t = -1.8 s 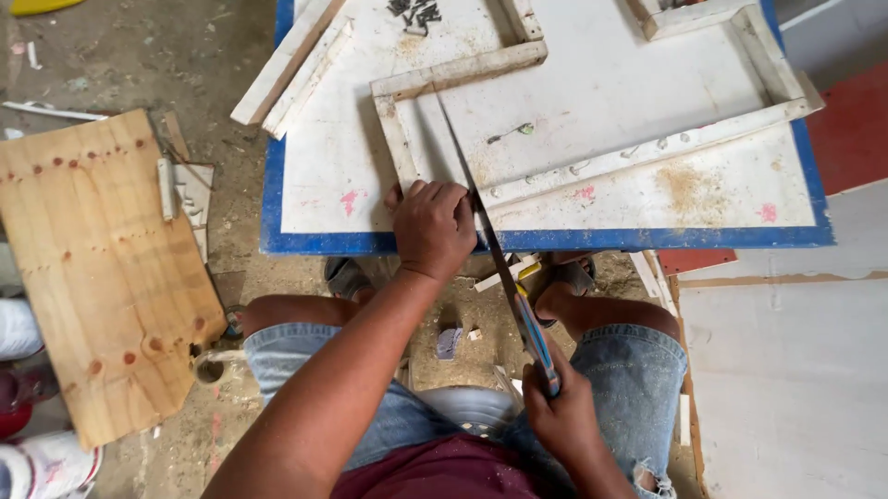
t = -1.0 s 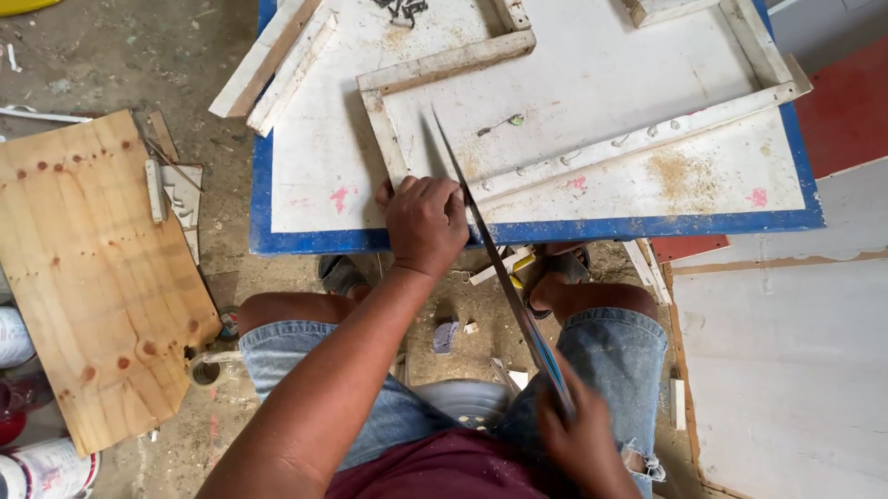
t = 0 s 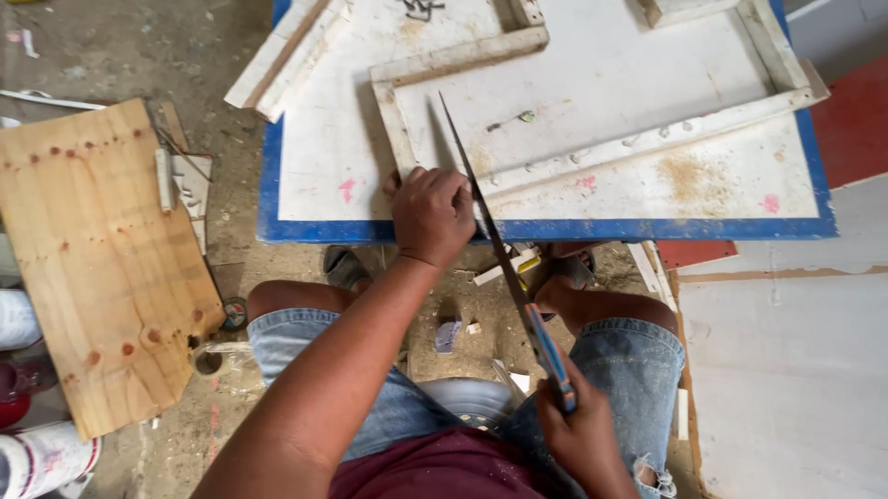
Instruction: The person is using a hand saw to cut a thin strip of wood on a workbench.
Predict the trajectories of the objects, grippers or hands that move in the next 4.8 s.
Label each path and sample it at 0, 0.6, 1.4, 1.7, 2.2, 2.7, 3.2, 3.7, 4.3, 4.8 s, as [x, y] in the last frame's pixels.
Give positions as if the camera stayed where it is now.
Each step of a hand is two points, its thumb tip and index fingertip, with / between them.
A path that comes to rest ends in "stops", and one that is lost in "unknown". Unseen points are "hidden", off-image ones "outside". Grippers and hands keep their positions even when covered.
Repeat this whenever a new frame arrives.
hand saw with blue and orange handle: [516, 287] [536, 360] [514, 295] [559, 401] [580, 263] [501, 173] [503, 203] [490, 185] [504, 218] [507, 221]
left hand: [468, 183]/[466, 198] [466, 182]/[467, 190] [468, 183]/[468, 199] [463, 184]/[464, 194] [436, 161]/[436, 142] [422, 58]/[425, 74] [426, 67]/[431, 75] [426, 68]/[431, 77] [430, 68]/[432, 82] [430, 68]/[432, 71]
right hand: [548, 387]/[548, 342] [589, 454]/[559, 388] [545, 397]/[548, 348] [575, 449]/[576, 392] [593, 401]/[588, 353] [520, 265]/[535, 216] [522, 296]/[534, 243] [517, 277]/[517, 223] [524, 304]/[527, 253] [527, 310]/[534, 250]

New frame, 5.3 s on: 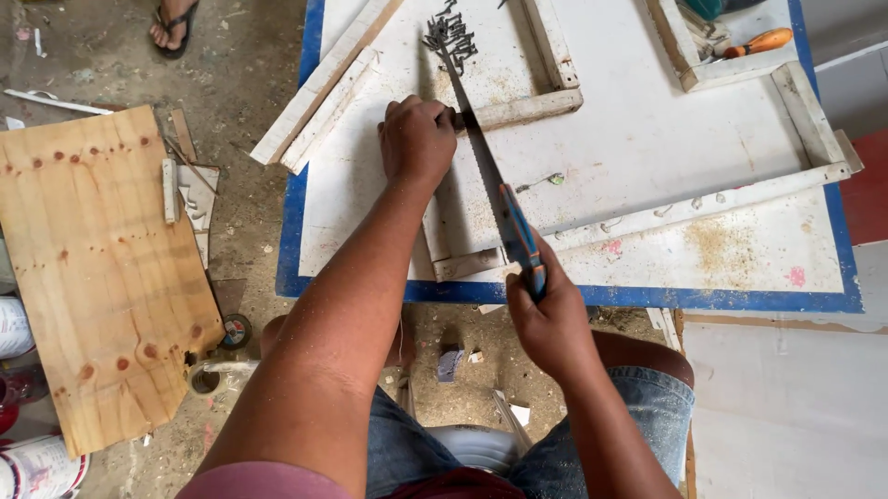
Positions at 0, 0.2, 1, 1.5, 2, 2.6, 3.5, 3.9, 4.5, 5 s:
hand saw with blue and orange handle: [498, 190] [496, 191] [497, 194] [534, 294] [533, 301] [544, 325] [519, 267] [497, 201] [502, 211] [503, 211]
right hand: [521, 284]/[526, 229] [520, 282]/[523, 230] [513, 283]/[517, 236] [548, 392]/[556, 335] [551, 406]/[558, 348] [562, 412]/[568, 354] [545, 379]/[552, 318] [518, 292]/[518, 241] [518, 298]/[522, 253] [523, 312]/[542, 265]

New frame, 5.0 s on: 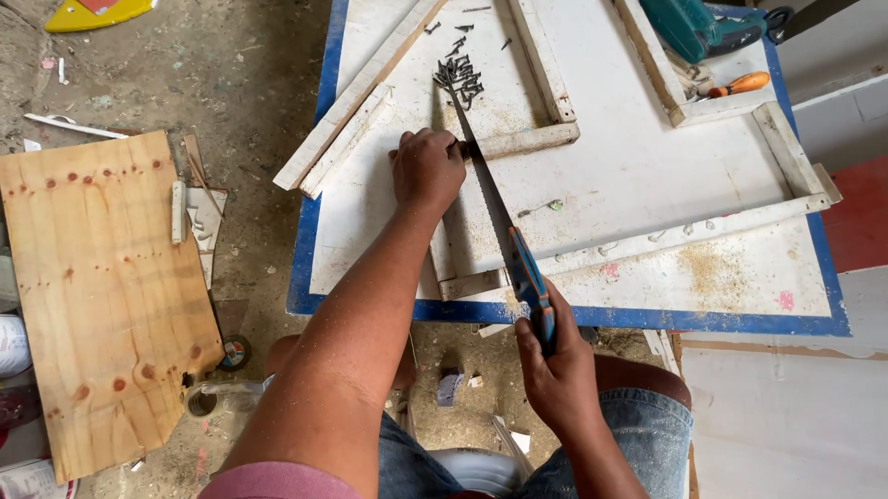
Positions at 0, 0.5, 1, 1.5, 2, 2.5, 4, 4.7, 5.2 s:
hand saw with blue and orange handle: [504, 236] [503, 236] [526, 301] [556, 355] [528, 308] [512, 255] [534, 316] [511, 259] [533, 317]
right hand: [523, 331]/[540, 287] [526, 332]/[538, 291] [554, 413]/[568, 363] [587, 445]/[595, 410] [558, 414]/[565, 363] [533, 350]/[542, 307] [559, 418]/[568, 369] [536, 347]/[544, 309] [559, 423]/[569, 377]

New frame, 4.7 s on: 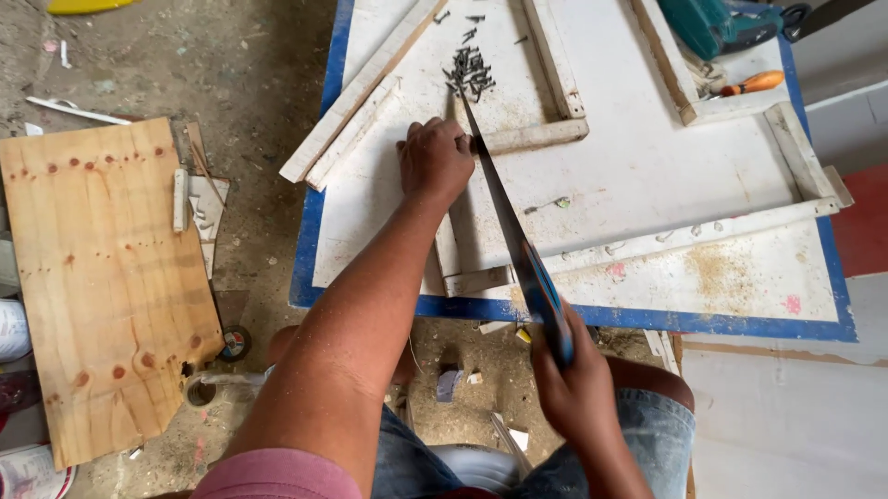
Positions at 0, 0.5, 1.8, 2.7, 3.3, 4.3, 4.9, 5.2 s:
hand saw with blue and orange handle: [519, 252] [539, 312] [522, 299] [559, 367] [563, 397] [532, 322] [527, 314] [551, 392]
white L-shaped wooden frame: [576, 129] [579, 131] [582, 163] [592, 179] stops
left hand: [462, 141]/[463, 143] [463, 141]/[463, 149] [472, 191]/[465, 178] [480, 199]/[477, 204] [475, 202]/[476, 208] stops
right hand: [541, 342]/[551, 304] [562, 418]/[573, 373] [538, 388]/[546, 337] [589, 470]/[602, 411] [599, 487]/[599, 446] [560, 434]/[567, 392] [557, 420]/[563, 378] [583, 488]/[592, 449]

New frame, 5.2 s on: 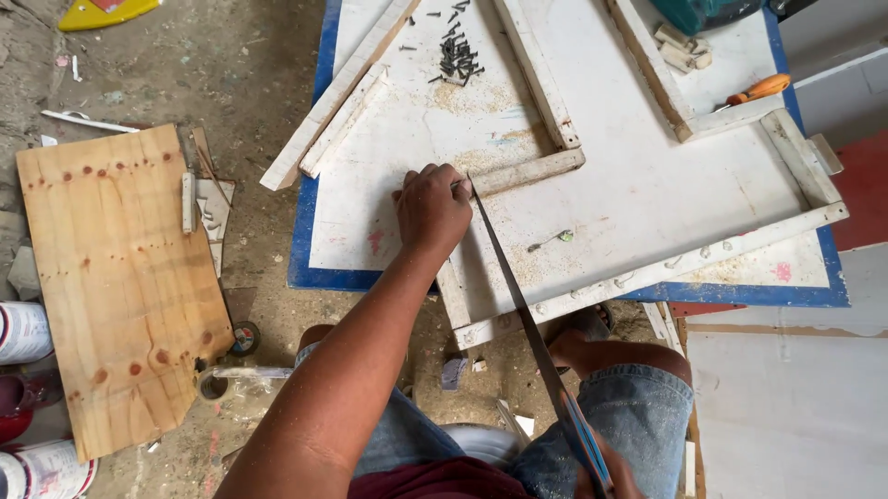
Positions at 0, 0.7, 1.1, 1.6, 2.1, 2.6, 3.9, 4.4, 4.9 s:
hand saw with blue and orange handle: [547, 367] [520, 298] [556, 374] [545, 351] [520, 290] [521, 291] [546, 361] [528, 313] [561, 390]
right hand: [580, 458]/[588, 420] [552, 397]/[557, 361] [591, 468]/[596, 436] [576, 451]/[583, 418] [550, 390]/[557, 368] [545, 381]/[551, 359] [585, 457]/[583, 431] [550, 395]/[556, 369] [604, 481]/[589, 437]

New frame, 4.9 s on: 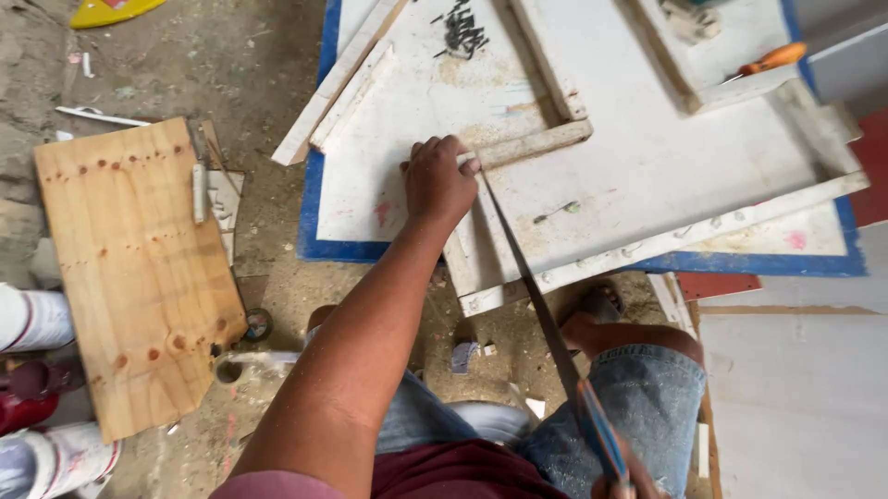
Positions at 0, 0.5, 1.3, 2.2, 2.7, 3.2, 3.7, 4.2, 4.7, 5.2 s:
hand saw with blue and orange handle: [563, 360] [555, 353] [526, 277] [543, 324] hidden hidden [531, 292] [559, 365] [564, 368] [527, 273]
left hand: [470, 164]/[462, 157] [469, 163]/[461, 156] [469, 160]/[462, 154] [467, 164]/[461, 156] [468, 162]/[461, 155] [467, 163]/[462, 154] [471, 162]/[462, 153] [468, 158]/[460, 150] [450, 143]/[457, 148] [465, 151]/[460, 148]
right hand: [606, 446]/[592, 407] [609, 454]/[594, 415] [566, 375]/[552, 331] [584, 415]/[571, 375] unknown

